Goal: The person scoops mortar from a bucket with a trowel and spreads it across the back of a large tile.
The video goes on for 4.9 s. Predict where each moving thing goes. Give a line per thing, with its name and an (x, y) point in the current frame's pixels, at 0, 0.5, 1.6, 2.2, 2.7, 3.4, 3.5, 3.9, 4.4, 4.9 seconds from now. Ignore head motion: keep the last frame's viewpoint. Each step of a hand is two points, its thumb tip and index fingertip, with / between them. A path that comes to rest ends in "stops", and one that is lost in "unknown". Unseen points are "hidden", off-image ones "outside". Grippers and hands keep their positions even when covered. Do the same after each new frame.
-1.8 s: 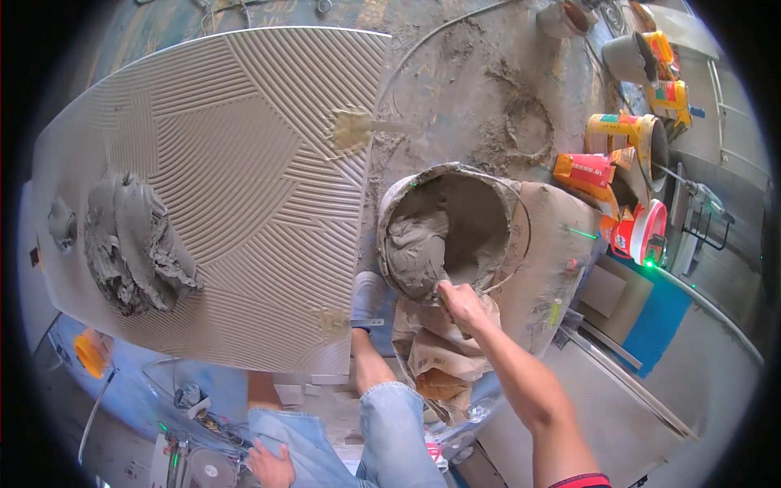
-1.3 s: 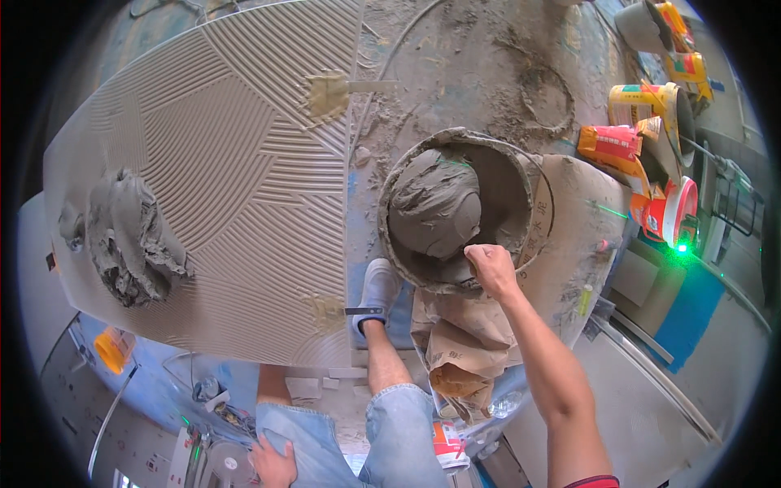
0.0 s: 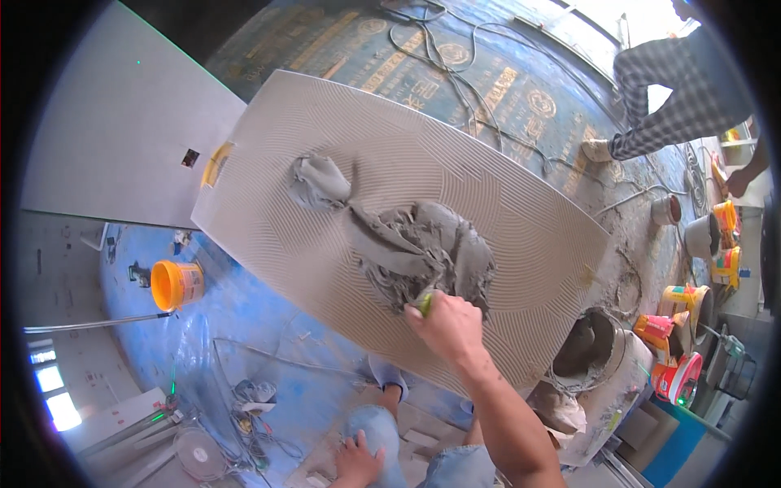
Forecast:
green-handled trowel: (409, 266) (610, 349) (579, 354) (615, 390) (553, 339) (600, 363) (590, 362) (567, 359) (579, 355) (608, 378)
left hand: (383, 452)/(356, 432) (388, 456)/(363, 437) (411, 465)/(386, 448) (394, 451)/(370, 429) (377, 446)/(352, 423) (400, 463)/(375, 449) (404, 467)/(376, 458) (408, 475)/(379, 466) (419, 469)/(393, 449) (405, 461)/(379, 441)
right hand: (412, 311)/(435, 312) (604, 381)/(607, 387) (585, 365)/(579, 375) (611, 415)/(603, 426) (554, 371)/(561, 375) (598, 372)/(604, 377) (586, 369)/(591, 376) (575, 358)/(569, 371) (586, 366)/(583, 374) (615, 398)/(609, 408)

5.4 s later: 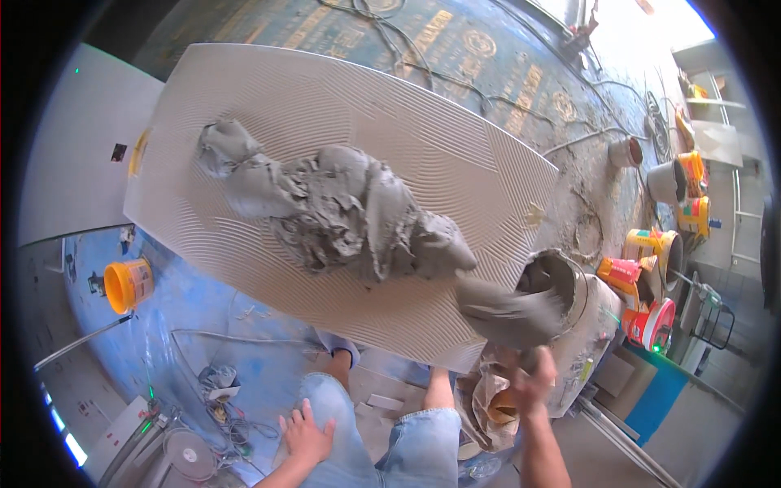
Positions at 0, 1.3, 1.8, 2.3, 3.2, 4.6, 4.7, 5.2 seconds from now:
green-handled trowel: (515, 323) (530, 298) (531, 301) (573, 323) (450, 305) (425, 352) (426, 348) (361, 357)
left hand: (332, 423)/(301, 401) (359, 445)/(331, 435) (368, 441)/(339, 429) (335, 435)/(307, 421) (281, 421)/(257, 398) (240, 409)/(220, 381) (227, 397)/(210, 372) (213, 380)/(200, 351)
right hand: (512, 356)/(527, 357) (530, 304)/(526, 315) (537, 316)/(533, 326) (577, 350)/(571, 362) (417, 352)/(437, 361) (387, 382)/(392, 384) (393, 369)/(390, 378) (331, 375)/(326, 383)

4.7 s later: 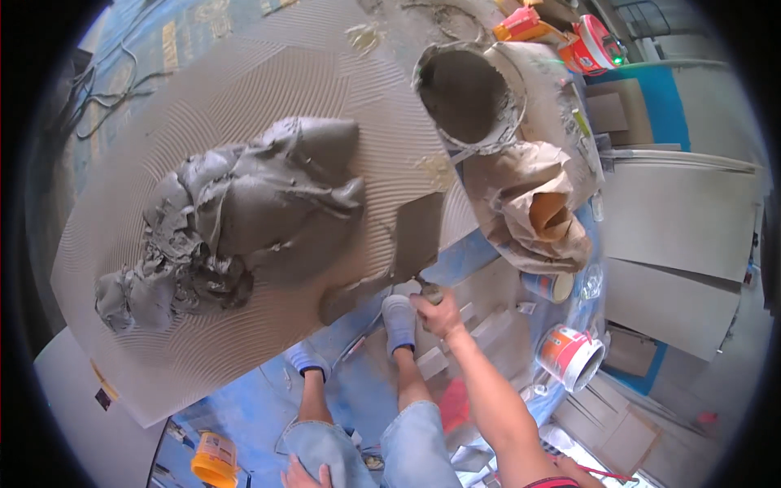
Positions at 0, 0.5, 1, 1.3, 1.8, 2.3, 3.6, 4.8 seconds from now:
green-handled trowel: (419, 246) (385, 313) (297, 322) (274, 324) (261, 320) (323, 355) (401, 335) (247, 244)
left hand: (328, 465)/(299, 459) (304, 465)/(275, 453) (308, 470)/(279, 455) (312, 470)/(281, 458) (310, 471)/(282, 455) (311, 470)/(282, 453) (309, 470)/(286, 457) (284, 479)/(277, 476)
right hand: (412, 297)/(420, 306) (380, 355)/(385, 366) (324, 341)/(328, 328) (303, 326)/(302, 316) (289, 330)/(285, 320) (344, 363)/(344, 349) (367, 361)/(374, 352) (284, 261)/(288, 305)

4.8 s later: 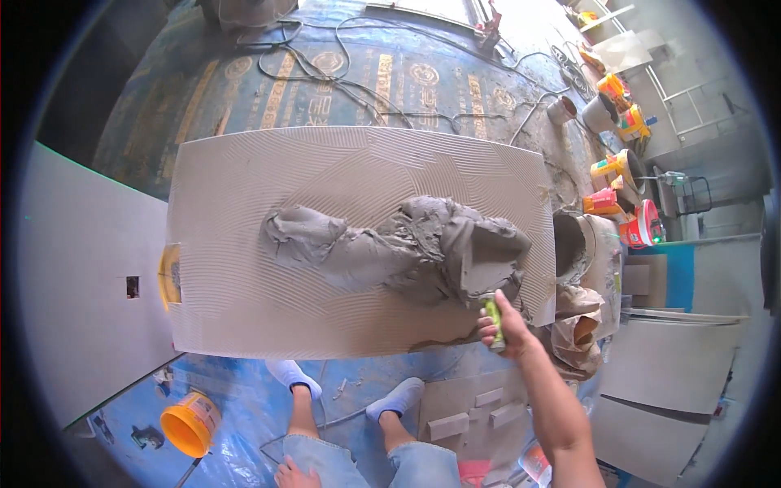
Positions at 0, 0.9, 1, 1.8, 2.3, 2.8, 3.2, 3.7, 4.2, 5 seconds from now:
green-handled trowel: (478, 271) (505, 296) (475, 308) (486, 264) (271, 293) (384, 300) (266, 339) (490, 333) (283, 360) (296, 370)
left hand: (308, 470)/(295, 466) (290, 464)/(262, 444) (288, 461)/(263, 445) (298, 457)/(271, 440) (297, 455)/(270, 439) (298, 460)/(273, 446) (284, 456)/(260, 438) (281, 456)/(258, 436) (288, 458)/(263, 441) (321, 482)/(293, 474)
right hand: (499, 289)/(486, 313) (509, 306)/(511, 330) (495, 315)/(487, 343) (505, 272)/(494, 296) (284, 316)/(310, 323) (404, 317)/(394, 344) (278, 372)/(304, 374) (508, 345)/(497, 369) (295, 396)/(313, 400) (313, 413)/(316, 405)

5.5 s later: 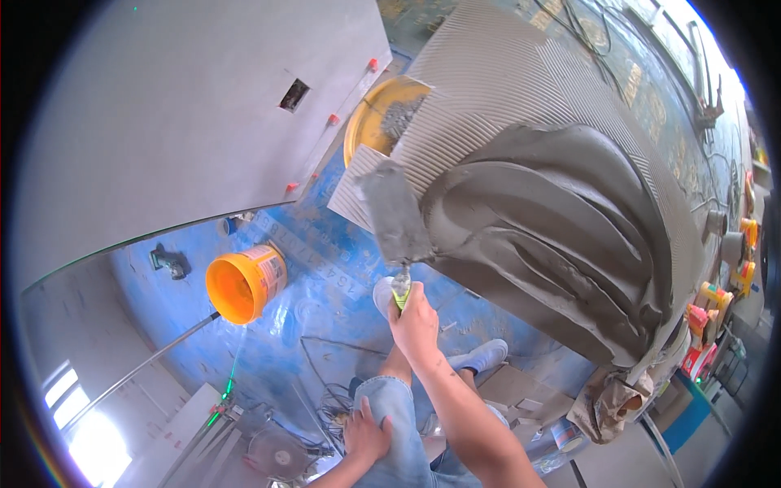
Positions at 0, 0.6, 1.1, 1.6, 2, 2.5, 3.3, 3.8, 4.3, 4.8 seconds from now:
green-handled trowel: (395, 226) (446, 299) (342, 230) (307, 220) (355, 227) (375, 229) (492, 231) (595, 197) (489, 182) (472, 173)
left hand: (389, 419)/(359, 399) (387, 415)/(360, 392) (386, 417)/(365, 390) (387, 414)/(366, 392) (383, 407)/(358, 385) (384, 407)/(359, 384) (391, 408)/(362, 387) (426, 411)/(390, 397) (450, 398)/(411, 383) (426, 389)/(391, 374)
right hand: (388, 301)/(406, 297) (416, 352)/(420, 359) (318, 291)/(325, 297) (297, 277)/(313, 277) (334, 282)/(357, 290) (368, 298)/(391, 301) (522, 278)/(549, 270) (617, 220)/(597, 241) (532, 205)/(547, 189) (513, 192)/(517, 231)

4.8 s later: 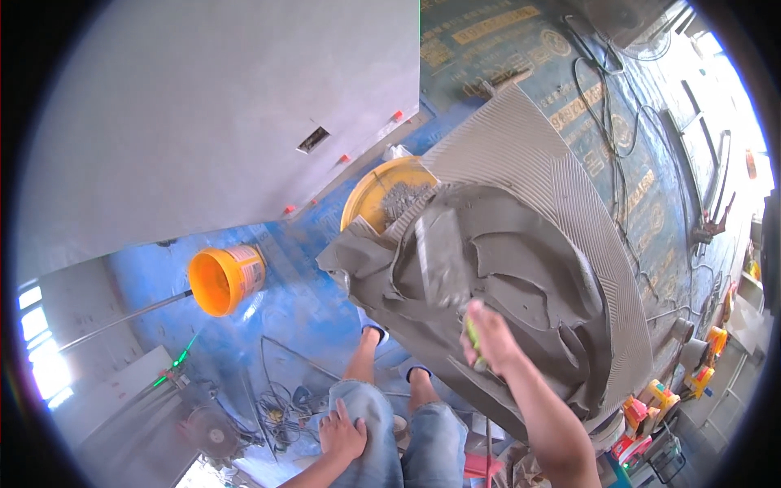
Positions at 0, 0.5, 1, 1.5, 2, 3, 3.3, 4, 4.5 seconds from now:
green-handled trowel: (447, 271) (469, 313) (575, 396) (552, 216) (565, 399) (547, 176) (565, 228) (561, 139) (543, 157)
left hand: (360, 421)/(335, 401) (348, 406)/(327, 379) (337, 394)/(322, 373) (337, 400)/(327, 381) (330, 391)/(317, 360) (346, 403)/(329, 378) (342, 400)/(327, 372) (339, 388)/(324, 362) (348, 396)/(327, 371)
right hand: (474, 301)/(467, 329) (476, 350)/(485, 354) (572, 412)/(552, 419) (552, 241)/(521, 253) (555, 417)/(541, 422) (547, 221)/(564, 230) (565, 267)/(575, 284) (562, 166)/(567, 186) (569, 181)/(555, 205)

